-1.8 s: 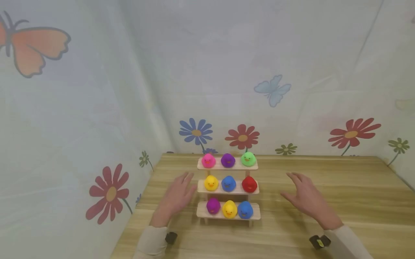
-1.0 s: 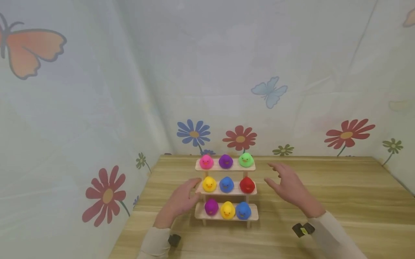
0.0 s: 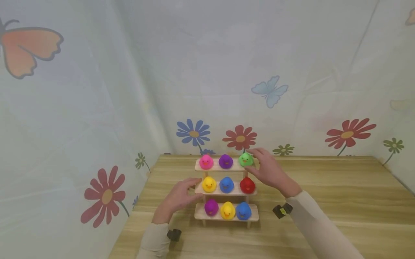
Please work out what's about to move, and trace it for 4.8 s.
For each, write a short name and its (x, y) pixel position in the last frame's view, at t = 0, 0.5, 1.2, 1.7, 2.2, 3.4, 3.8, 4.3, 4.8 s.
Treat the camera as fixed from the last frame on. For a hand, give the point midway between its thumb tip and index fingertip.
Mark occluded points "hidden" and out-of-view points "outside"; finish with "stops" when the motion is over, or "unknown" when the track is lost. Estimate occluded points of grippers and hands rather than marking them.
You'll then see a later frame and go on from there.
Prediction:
green rubber duck: (246, 160) (246, 160) (246, 160) (250, 162) (261, 162) (273, 178) (270, 180) stops
right hand: (240, 159) (238, 159) (239, 160) (244, 161) (255, 161) (266, 177) (264, 179) stops

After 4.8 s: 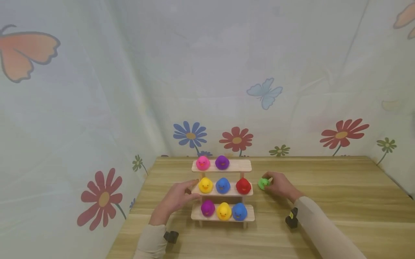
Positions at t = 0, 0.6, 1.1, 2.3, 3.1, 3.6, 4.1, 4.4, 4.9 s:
red rubber duck: (244, 186) (244, 186) (244, 186) (244, 186) (243, 187) (243, 186) (245, 186) (249, 185) (261, 183)
right hand: (258, 182) (259, 181) (263, 181) (248, 185) (237, 186) (236, 187) (237, 186) (241, 184) (252, 181)

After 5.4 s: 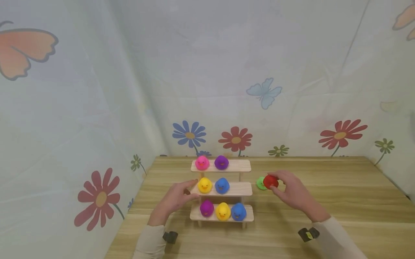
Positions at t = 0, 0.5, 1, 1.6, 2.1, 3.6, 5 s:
red rubber duck: (270, 182) (277, 183) (280, 184) (282, 186) (281, 186) (278, 184) (277, 183)
right hand: (263, 179) (270, 180) (273, 182) stops

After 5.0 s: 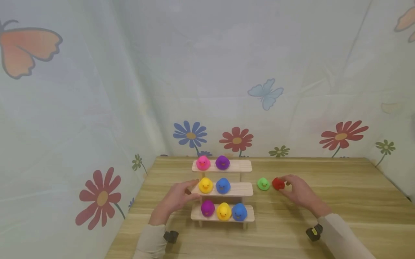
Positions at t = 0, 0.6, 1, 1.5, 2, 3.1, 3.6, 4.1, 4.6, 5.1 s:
blue rubber duck: (240, 212) (240, 212) (240, 212) (240, 212) (240, 212) (239, 213) (243, 213) (250, 212) (260, 208) (272, 200)
right hand: (273, 184) (266, 190) (259, 196) (248, 204) (237, 210) (232, 213) (235, 213) (242, 210) (253, 207) (265, 198)

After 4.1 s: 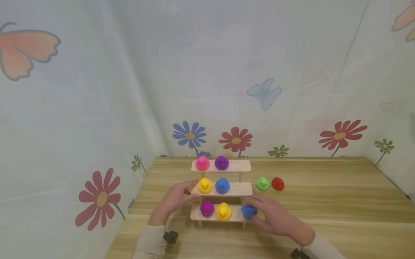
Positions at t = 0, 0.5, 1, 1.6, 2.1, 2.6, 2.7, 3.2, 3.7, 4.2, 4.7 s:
blue rubber duck: (249, 212) (259, 208) (271, 199) (282, 190) (289, 185) (293, 185) stops
right hand: (241, 209) (252, 207) (264, 198) (275, 189) (282, 183) (286, 183) stops

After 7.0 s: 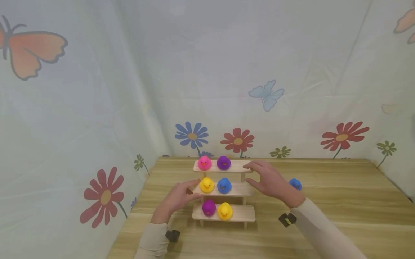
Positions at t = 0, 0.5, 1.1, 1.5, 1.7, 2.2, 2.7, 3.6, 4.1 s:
purple rubber duck: (224, 163) (224, 163) (224, 163) (224, 163) (224, 163) (225, 163) (230, 165) (248, 165) (262, 167)
right hand: (240, 173) (230, 168) (222, 163) (219, 162) (218, 162) (218, 164) (223, 165) (241, 165) (254, 167)

